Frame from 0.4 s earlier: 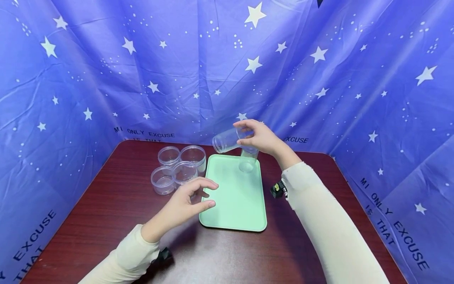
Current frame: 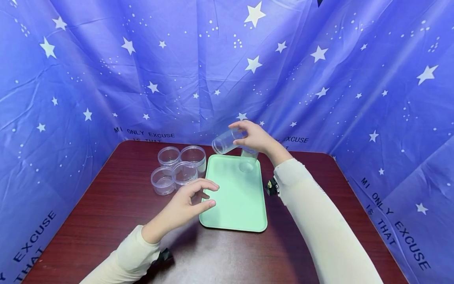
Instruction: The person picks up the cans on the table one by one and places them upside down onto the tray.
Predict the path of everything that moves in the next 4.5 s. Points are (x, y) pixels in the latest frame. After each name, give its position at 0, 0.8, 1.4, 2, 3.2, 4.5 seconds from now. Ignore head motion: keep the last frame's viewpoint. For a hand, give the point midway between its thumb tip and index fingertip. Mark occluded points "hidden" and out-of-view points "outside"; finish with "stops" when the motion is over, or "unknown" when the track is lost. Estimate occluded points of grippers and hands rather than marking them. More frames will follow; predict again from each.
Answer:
small clear plastic jar: (226, 141) (222, 145) (222, 153) (222, 156) stops
left hand: (222, 198) (224, 201) (224, 204) (225, 205) (226, 209) (226, 209)
right hand: (236, 135) (227, 139) (227, 145) (226, 150) stops

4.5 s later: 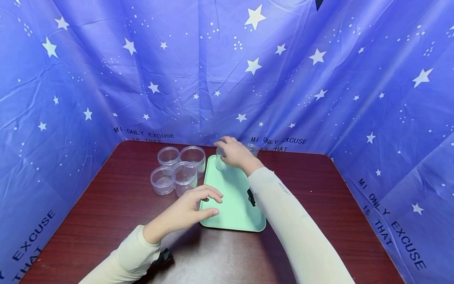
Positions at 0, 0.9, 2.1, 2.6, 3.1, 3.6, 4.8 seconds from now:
right hand: (223, 150) (229, 146) (245, 165) (249, 175) (251, 180) stops

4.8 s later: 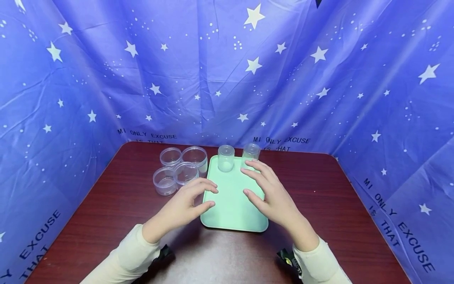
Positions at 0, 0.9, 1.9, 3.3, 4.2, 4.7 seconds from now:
left hand: (222, 201) (212, 179) (206, 172) (202, 174) stops

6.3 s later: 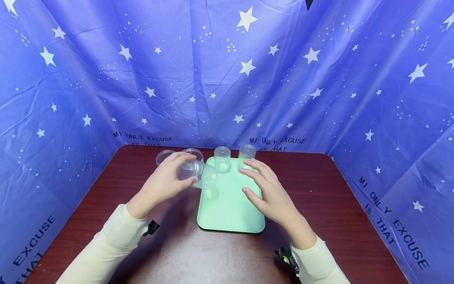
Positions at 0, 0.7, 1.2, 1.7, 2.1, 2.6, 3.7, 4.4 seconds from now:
tall wide clear plastic jar: (198, 174) (206, 172) (209, 173) (214, 176) (217, 178) (218, 178) (222, 181) (223, 181)
left hand: (201, 169) (204, 168) (204, 170) (207, 175) stops

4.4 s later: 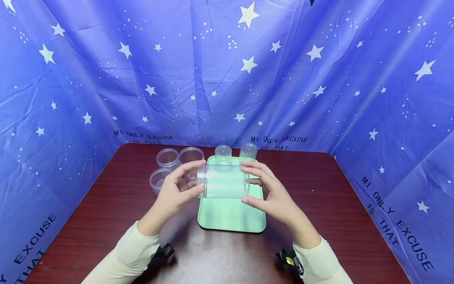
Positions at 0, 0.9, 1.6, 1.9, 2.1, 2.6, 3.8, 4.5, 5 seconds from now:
tall wide clear plastic jar: (223, 181) (225, 182) (225, 183) (225, 182) (225, 182) (227, 181) (240, 170) (251, 162) (252, 159)
left hand: (209, 177) (211, 178) (211, 179) (211, 179) (210, 179) (209, 178) (207, 179) (212, 185) (214, 187)
right hand: (249, 186) (249, 189) (250, 189) (250, 188) (251, 188) (253, 186) (264, 172) (268, 161) (263, 156)

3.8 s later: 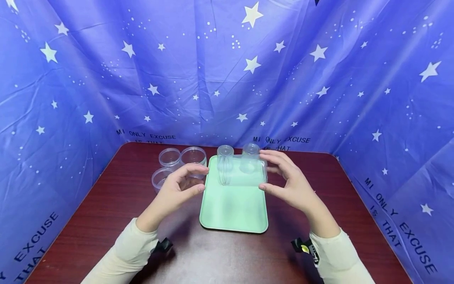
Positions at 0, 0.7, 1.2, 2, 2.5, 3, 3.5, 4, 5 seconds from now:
tall wide clear plastic jar: (243, 170) (254, 162) (254, 160) (252, 163) (252, 166) (249, 170) (249, 173) stops
left hand: (210, 180) (214, 185) (216, 188) (217, 190) (217, 191) (217, 190) (217, 191) stops
right hand: (267, 173) (271, 161) (266, 156) (259, 157) (257, 159) (255, 163) (253, 166) (253, 168) (251, 170)

